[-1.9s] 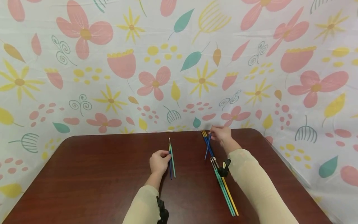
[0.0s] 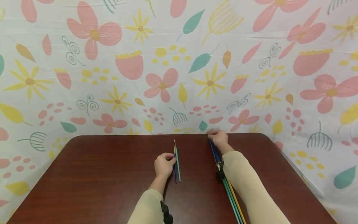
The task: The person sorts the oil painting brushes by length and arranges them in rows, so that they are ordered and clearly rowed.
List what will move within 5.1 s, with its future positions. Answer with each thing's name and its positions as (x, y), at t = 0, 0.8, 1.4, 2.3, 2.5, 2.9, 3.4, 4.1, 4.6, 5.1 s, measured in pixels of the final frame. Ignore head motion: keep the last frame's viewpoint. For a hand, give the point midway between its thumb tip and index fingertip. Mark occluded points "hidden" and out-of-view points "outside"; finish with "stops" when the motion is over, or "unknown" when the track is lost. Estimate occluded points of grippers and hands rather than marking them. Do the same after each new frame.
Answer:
thin short blue paintbrush: (214, 149) (210, 150) (204, 151) (209, 153) stops
right hand: (214, 135) (215, 135) (212, 134) (211, 137) (212, 137) (213, 138) (213, 142) (211, 140) (208, 141) (195, 142)

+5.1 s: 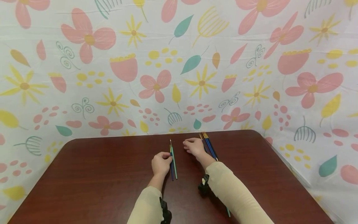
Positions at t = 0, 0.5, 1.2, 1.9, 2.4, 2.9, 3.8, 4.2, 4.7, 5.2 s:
long teal paintbrush: (174, 159) (174, 159) (173, 159) (176, 160) (177, 158) (180, 157) (190, 160) (201, 161) (214, 164) (218, 173)
right hand: (190, 141) (181, 143) (175, 141) (176, 142) (178, 140) (179, 138) (190, 137) (201, 137) (216, 140) (219, 147)

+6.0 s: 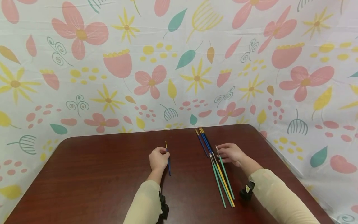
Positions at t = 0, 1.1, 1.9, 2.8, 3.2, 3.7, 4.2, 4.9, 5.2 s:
long teal paintbrush: (225, 172) (226, 178) (225, 179) (226, 178) (226, 178) (226, 180) stops
short blue paintbrush with gold ferrule: (168, 159) (168, 158) (167, 156) (166, 155) (167, 151) (170, 147) (174, 148) (187, 150) (192, 148)
left hand: (173, 151) (174, 151) (173, 150) (173, 153) (173, 149) (177, 146) (180, 146) (192, 145) (197, 143)
right hand: (224, 148) (223, 155) (224, 157) (224, 157) (224, 157) (224, 159) (221, 164) (223, 162) (224, 162)

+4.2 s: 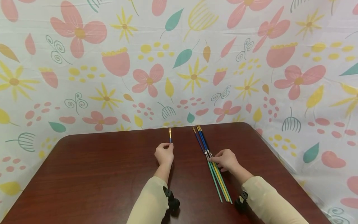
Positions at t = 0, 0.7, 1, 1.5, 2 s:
short blue paintbrush with gold ferrule: (171, 145) (184, 148) (189, 146) (193, 145) hidden
left hand: (177, 143) (189, 143) (194, 140) (198, 140) unknown

